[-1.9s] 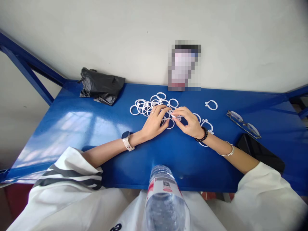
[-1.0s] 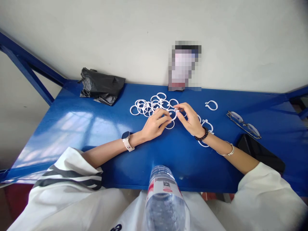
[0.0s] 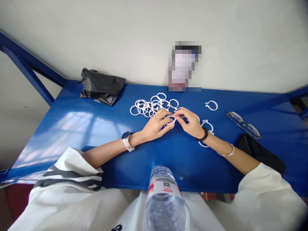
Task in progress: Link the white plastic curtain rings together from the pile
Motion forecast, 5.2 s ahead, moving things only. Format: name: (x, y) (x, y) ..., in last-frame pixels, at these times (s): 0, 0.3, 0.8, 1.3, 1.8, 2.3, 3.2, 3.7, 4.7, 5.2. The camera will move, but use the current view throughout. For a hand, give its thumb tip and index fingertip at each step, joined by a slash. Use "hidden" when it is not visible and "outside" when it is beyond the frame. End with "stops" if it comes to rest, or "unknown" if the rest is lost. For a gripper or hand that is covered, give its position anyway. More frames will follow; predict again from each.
left hand: (173, 124)/(174, 123) (173, 126)/(172, 125) (175, 128)/(173, 125) (174, 126)/(171, 125) (174, 126)/(170, 126) (173, 124)/(170, 125) (172, 123)/(171, 124) (173, 124)/(168, 127) (173, 122)/(172, 124) (173, 123)/(170, 124)

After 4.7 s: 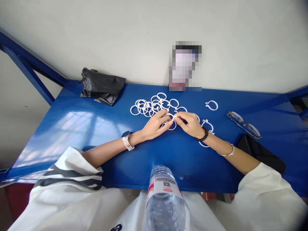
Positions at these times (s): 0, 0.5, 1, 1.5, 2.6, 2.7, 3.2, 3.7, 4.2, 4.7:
left hand: (173, 122)/(172, 124) (173, 123)/(170, 124) (174, 124)/(169, 126) stops
right hand: (174, 118)/(173, 120) (174, 118)/(175, 122) (174, 118)/(175, 123) (175, 119)/(176, 123) (173, 118)/(177, 125) (173, 118)/(177, 125) (173, 118)/(175, 124) (172, 119)/(175, 125) (174, 118)/(176, 123) (173, 119)/(174, 123)

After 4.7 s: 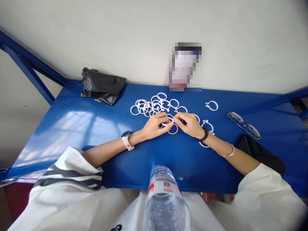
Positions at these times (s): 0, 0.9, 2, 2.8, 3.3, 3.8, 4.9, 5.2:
white plastic curtain ring: (169, 119) (169, 122) (169, 121) (168, 120) (168, 120) (163, 116) hidden hidden
white plastic curtain ring: (182, 112) (182, 112) (182, 112) (182, 112) (182, 112) (182, 112) (179, 115) (177, 116)
left hand: (174, 123)/(167, 127) (175, 128)/(167, 129) (175, 125)/(166, 127) (174, 123)/(166, 126) (174, 124)/(163, 129) (170, 119)/(165, 123) (171, 125)/(175, 120) (166, 121)/(172, 118)
right hand: (173, 119)/(174, 123) (172, 120)/(174, 125) (174, 119)/(174, 122) (174, 118)/(171, 120) (173, 119)/(171, 122) (179, 112)/(177, 109) (176, 117)/(172, 114) (175, 119)/(169, 115)

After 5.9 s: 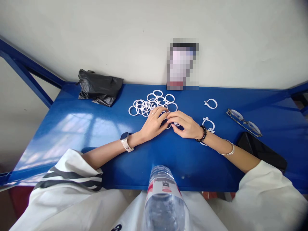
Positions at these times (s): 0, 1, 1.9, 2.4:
left hand: (169, 120)/(171, 117) (164, 112)/(163, 115) (170, 122)/(169, 116) (170, 122)/(170, 116)

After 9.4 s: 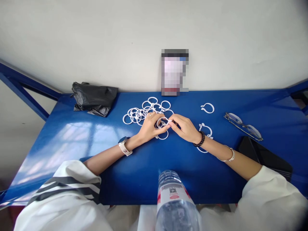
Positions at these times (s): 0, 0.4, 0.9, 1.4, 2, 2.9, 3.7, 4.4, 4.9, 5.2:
white plastic curtain ring: (163, 123) (164, 123) (163, 123) (163, 123) (163, 123) (163, 124) (159, 118) hidden hidden hidden
white plastic curtain ring: (208, 108) (208, 108) (208, 108) (208, 108) (208, 108) (208, 108) (190, 111) (172, 114) (169, 118) (168, 118)
left hand: (170, 125)/(166, 120) (170, 126)/(167, 118) (169, 125)/(166, 121) (168, 125)/(165, 120) (167, 125)/(166, 120) (167, 125)/(166, 121) (163, 119)/(161, 114) (165, 122)/(165, 115) (168, 123)/(169, 117) (168, 123)/(167, 122)
right hand: (169, 122)/(169, 124) (171, 121)/(169, 125) (170, 122)/(169, 126) (170, 123)/(168, 126) (170, 123)/(171, 129) (170, 123)/(171, 129) (198, 102)/(198, 100) (173, 121)/(165, 120) (172, 125)/(166, 127) (173, 119)/(167, 119)

